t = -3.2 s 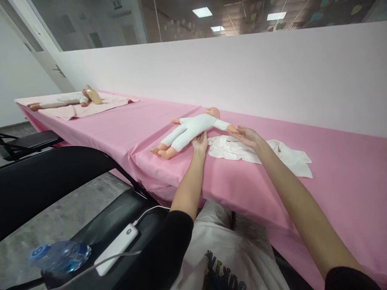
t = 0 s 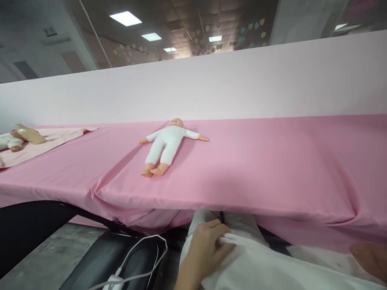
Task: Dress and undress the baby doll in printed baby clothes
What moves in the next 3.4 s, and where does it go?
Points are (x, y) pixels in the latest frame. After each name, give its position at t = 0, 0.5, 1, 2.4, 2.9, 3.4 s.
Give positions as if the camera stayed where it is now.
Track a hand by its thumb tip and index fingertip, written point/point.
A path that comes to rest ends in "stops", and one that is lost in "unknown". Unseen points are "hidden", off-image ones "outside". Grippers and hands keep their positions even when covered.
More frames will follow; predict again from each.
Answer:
white baby garment with faint print: (278, 266) (257, 249) (240, 247) (251, 238) (260, 234) (272, 236)
left hand: (236, 247)/(236, 245) (200, 222)/(208, 207) (198, 223)/(204, 213) (252, 235)/(246, 216) unknown

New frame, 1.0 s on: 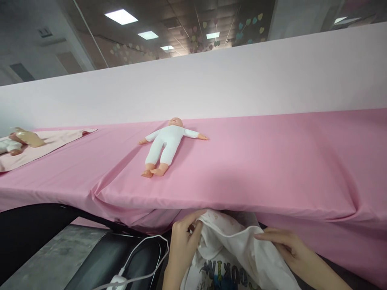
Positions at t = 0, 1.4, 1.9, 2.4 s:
white baby garment with faint print: (242, 244) (252, 235) (261, 231) (273, 232)
left hand: (200, 221)/(205, 212) (254, 233)/(246, 214) unknown
right hand: (268, 240)/(255, 239) (255, 240)/(251, 221) (283, 227)/(280, 216) (296, 228)/(295, 222)

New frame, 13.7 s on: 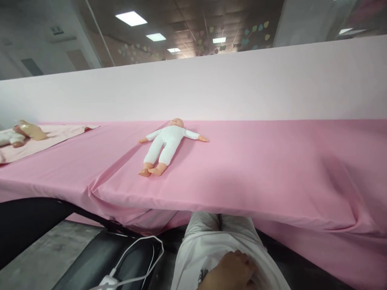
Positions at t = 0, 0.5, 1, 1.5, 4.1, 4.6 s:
white baby garment with faint print: hidden (300, 169) (305, 159) (240, 135) (223, 144) (230, 144)
left hand: outside/(252, 272) outside/(251, 274) outside/(265, 281) (233, 135)/(221, 123) (212, 140)/(216, 140) (227, 149)/(225, 140)

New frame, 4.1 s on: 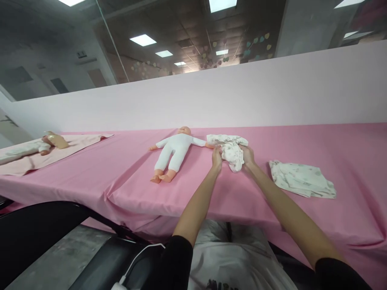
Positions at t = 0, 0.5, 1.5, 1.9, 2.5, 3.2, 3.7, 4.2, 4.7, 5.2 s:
white baby garment with faint print: (230, 151) (237, 151) (230, 159) (238, 155) (235, 148) (245, 175) (245, 175) (240, 171) (238, 162) (239, 160)
left hand: (219, 146)/(223, 146) (235, 155)/(232, 146) (222, 151)/(224, 146) (227, 152)/(226, 146) (222, 152)/(224, 146) (234, 158)/(235, 160) (238, 157)/(236, 155) (222, 150)/(225, 148) (218, 154)/(220, 148) (223, 152)/(220, 150)
right hand: (237, 146)/(237, 145) (250, 143)/(247, 148) (234, 151)/(234, 151) (239, 147)/(236, 148) (250, 145)/(251, 144) (233, 156)/(231, 157) (242, 155)/(236, 154) (242, 156)/(235, 151) (257, 148)/(259, 145) (275, 150)/(279, 149)

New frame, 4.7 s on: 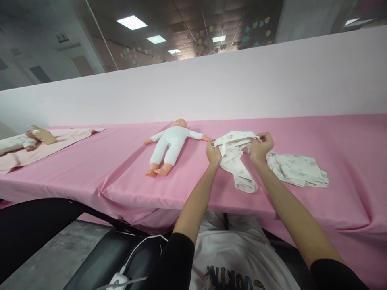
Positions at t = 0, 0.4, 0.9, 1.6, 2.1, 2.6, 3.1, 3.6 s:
left hand: (215, 147)/(217, 140) (220, 145)/(217, 143) (228, 146)/(229, 148) (213, 148)/(217, 141) (221, 152)/(227, 153) (220, 149)/(226, 151) (231, 149)/(229, 148) (217, 143)/(221, 139)
right hand: (255, 140)/(257, 137) (272, 142)/(276, 141) unknown

